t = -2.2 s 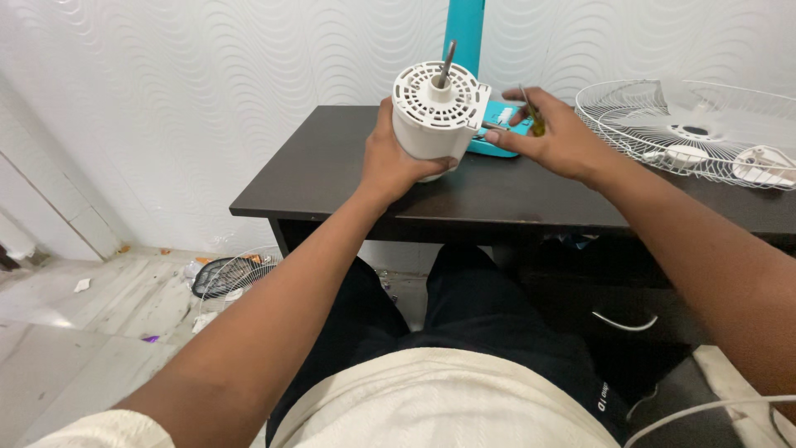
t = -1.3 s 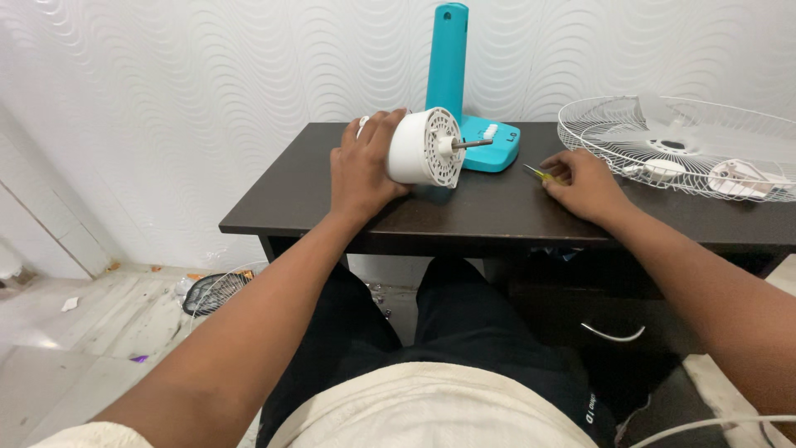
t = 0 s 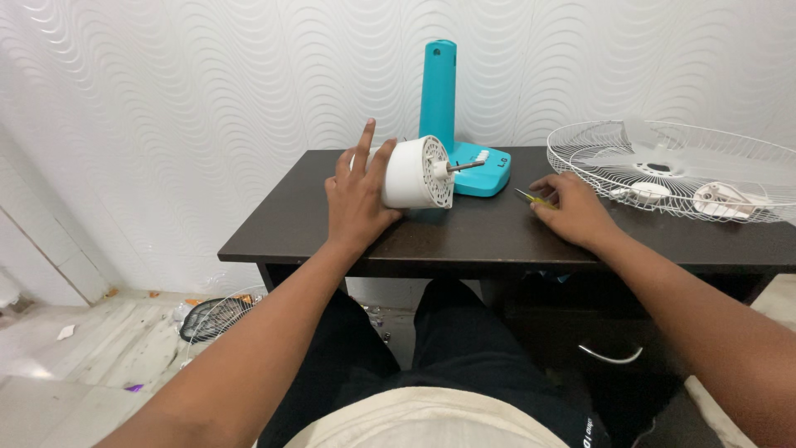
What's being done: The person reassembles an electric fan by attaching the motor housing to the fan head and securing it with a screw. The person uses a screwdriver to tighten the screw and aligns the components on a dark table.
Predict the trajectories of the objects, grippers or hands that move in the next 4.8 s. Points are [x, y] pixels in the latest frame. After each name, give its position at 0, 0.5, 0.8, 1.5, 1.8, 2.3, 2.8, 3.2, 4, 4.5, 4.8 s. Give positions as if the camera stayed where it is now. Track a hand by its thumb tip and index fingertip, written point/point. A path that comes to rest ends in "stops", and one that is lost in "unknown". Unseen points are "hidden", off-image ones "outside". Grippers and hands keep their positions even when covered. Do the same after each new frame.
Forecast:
white fan motor housing: [408, 173] [410, 173] [410, 172] [397, 164] [381, 155] [365, 149] [385, 157] stops
white plastic neck joint: [724, 200] [724, 200] [724, 200] [724, 200] [724, 200] [724, 200] [686, 153] [494, 185] [471, 162] [469, 168] [464, 170]
left hand: [399, 219]/[394, 142] [403, 215]/[394, 142] [405, 215]/[394, 143] [400, 206]/[369, 139] [406, 185]/[354, 142] [391, 164]/[349, 141] [408, 182]/[367, 149] [412, 185]/[366, 147] stops
right hand: [535, 207]/[535, 189] [534, 206]/[535, 190] [535, 206]/[535, 190] [463, 112]/[473, 95] [487, 142]/[491, 124] [717, 162]/[734, 156] [691, 151]/[713, 148] [487, 177]/[504, 178] [477, 161]/[481, 140] [473, 173]/[474, 156] [464, 173]/[465, 160]

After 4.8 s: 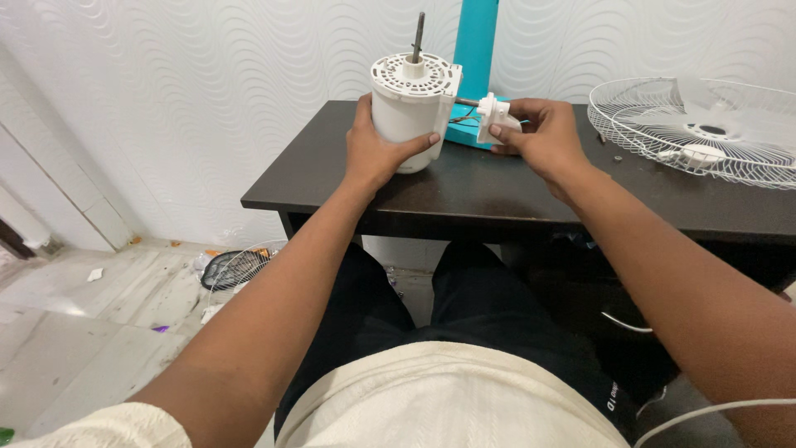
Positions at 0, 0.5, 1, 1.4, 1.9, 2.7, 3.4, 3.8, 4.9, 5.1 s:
white fan motor housing: [413, 109] [416, 110] [416, 109] [414, 109] [397, 102] [365, 123] [367, 130] [369, 152] [368, 145] [357, 148]
teal fan stand with base: [476, 77] [476, 77] [476, 77] [476, 77] [476, 77] [476, 77] [476, 77] [476, 77] [472, 87] [490, 91]
white plastic neck joint: [495, 119] [471, 121] [470, 120] [468, 120] [452, 116] [414, 135] [414, 142] [421, 151] [418, 141] [406, 126]
left hand: [436, 137]/[382, 94] [437, 139]/[385, 95] [438, 139]/[390, 91] [438, 138]/[393, 93] [431, 147]/[386, 92] [374, 157]/[347, 84] [329, 107]/[350, 68] [409, 168]/[408, 140] [409, 165]/[419, 116] [400, 154]/[403, 105]
right hand: [491, 128]/[494, 114] [470, 120]/[470, 114] [466, 122]/[467, 111] [463, 121]/[467, 111] [454, 125]/[459, 108] [424, 144]/[424, 132] [426, 149]/[423, 138] [430, 166]/[423, 148] [470, 18]/[483, 20] [453, 38]/[465, 25]

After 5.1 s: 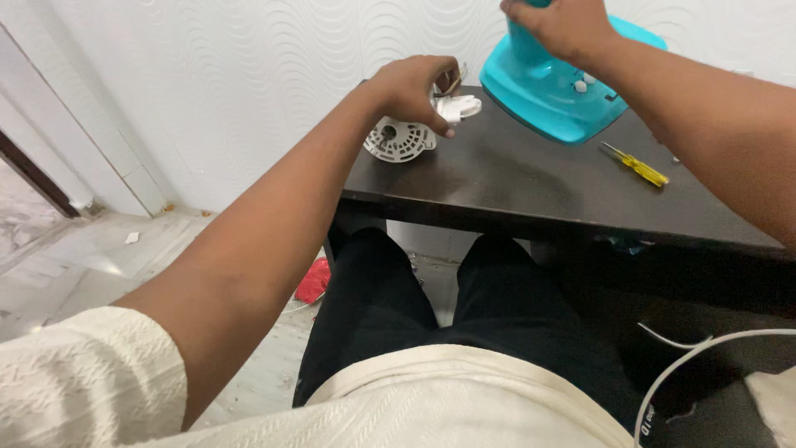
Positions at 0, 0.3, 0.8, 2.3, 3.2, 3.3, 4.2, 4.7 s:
teal fan stand with base: [553, 75] [580, 55] [584, 51] [580, 55] [573, 47] [575, 46] [568, 41] [567, 44]
white plastic neck joint: [458, 108] [447, 87] [440, 79] [443, 95] stops
left hand: [445, 139]/[452, 87] [439, 120]/[436, 74] [436, 115]/[421, 74] [443, 127]/[431, 81] [441, 127]/[430, 85] [442, 126]/[431, 82] [438, 124]/[431, 84] [441, 124]/[450, 73]
right hand: [513, 17]/[527, 4] [493, 56]/outside [516, 68]/[483, 40] [504, 71]/[468, 69] [498, 76]/[471, 67] stops

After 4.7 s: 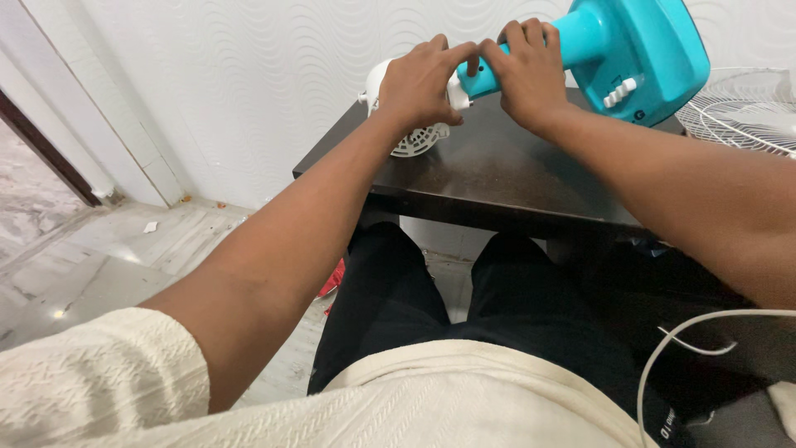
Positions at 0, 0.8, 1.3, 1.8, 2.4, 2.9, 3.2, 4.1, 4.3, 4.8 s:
teal fan stand with base: [590, 42] [579, 46] [578, 43] [580, 44] [583, 45] [582, 45] [580, 47] [587, 41] [600, 43] [600, 29]
metal screw: hidden [674, 137] [674, 137] [674, 137] [674, 137] [674, 137] [675, 136] [536, 83] [494, 67] [472, 67]
white wire fan grille: [746, 109] [746, 109] [746, 109] outside outside outside stops
left hand: [456, 122]/[467, 71] [446, 126]/[458, 78] [443, 126]/[454, 78] [444, 128]/[455, 79] [445, 127]/[458, 77] [446, 126]/[457, 76] [445, 126]/[457, 76] [448, 122]/[461, 72] [450, 123]/[461, 72] [451, 120]/[457, 56]
right hand: [516, 73]/[490, 59] outside [724, 101]/[732, 100] [720, 149]/[699, 132] [693, 154]/[674, 136] [688, 152]/[667, 115] [687, 151]/[672, 130] [610, 8]/[616, 2] [506, 58]/[507, 44] [479, 62]/[479, 49]

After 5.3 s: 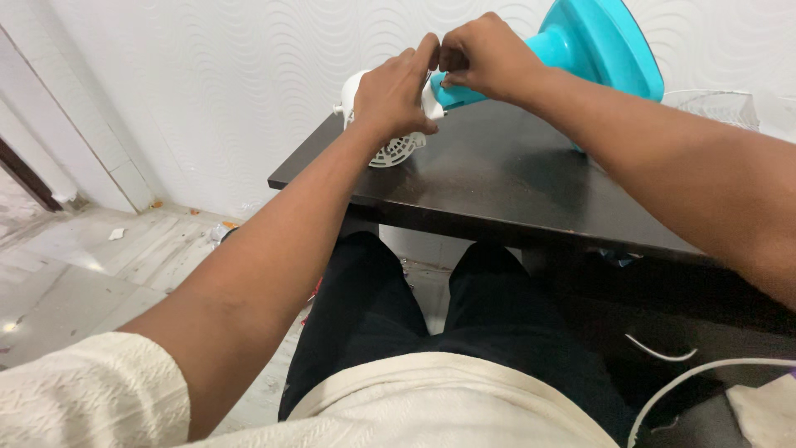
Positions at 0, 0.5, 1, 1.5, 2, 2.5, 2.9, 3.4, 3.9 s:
white fan motor housing: [384, 127] [385, 129] [379, 126] [378, 130] [381, 130] [379, 127] [388, 128] [380, 119] [401, 127]
teal fan stand with base: [566, 52] [563, 55] [558, 58] [552, 64] [551, 68] [542, 77] [535, 81] [536, 81] [549, 83]
white plastic neck joint: [432, 103] [432, 105] [428, 105] [425, 107] [429, 111] [433, 116] [436, 116] [441, 117] [446, 117]
left hand: [431, 131]/[429, 63] [432, 132]/[425, 61] [428, 133]/[436, 84] [426, 136]/[435, 91] [424, 140]/[437, 94] [426, 145]/[437, 99] [444, 132]/[437, 97] [449, 132]/[437, 98] [388, 157]/[419, 110]
right hand: [447, 83]/[447, 68] [446, 91]/[444, 78] [546, 116]/[559, 123] [655, 184]/[648, 172] [656, 185]/[650, 177] [528, 143]/[524, 132] [498, 156]/[494, 153] [501, 151]/[498, 145] [527, 143]/[525, 133]

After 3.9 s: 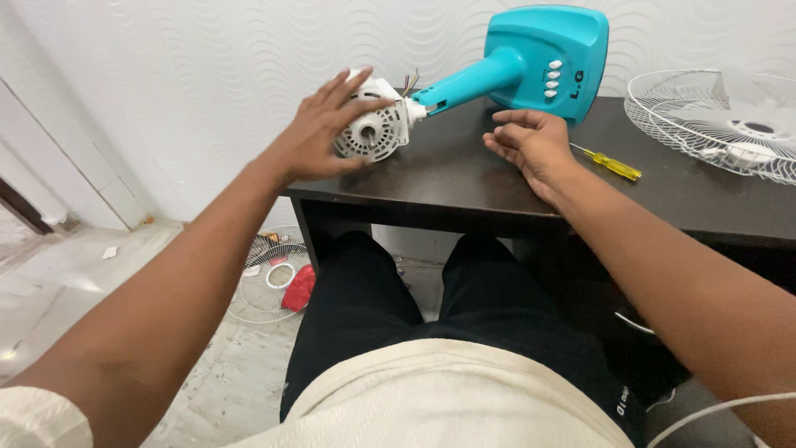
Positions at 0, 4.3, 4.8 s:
white fan motor housing: [371, 124] [348, 112] [348, 108]
teal fan stand with base: [512, 70] hidden [520, 88]
white plastic neck joint: [414, 111] [392, 90] [389, 92]
left hand: [361, 155]/[387, 106] [384, 75]/[380, 33] [414, 95]/[414, 65]

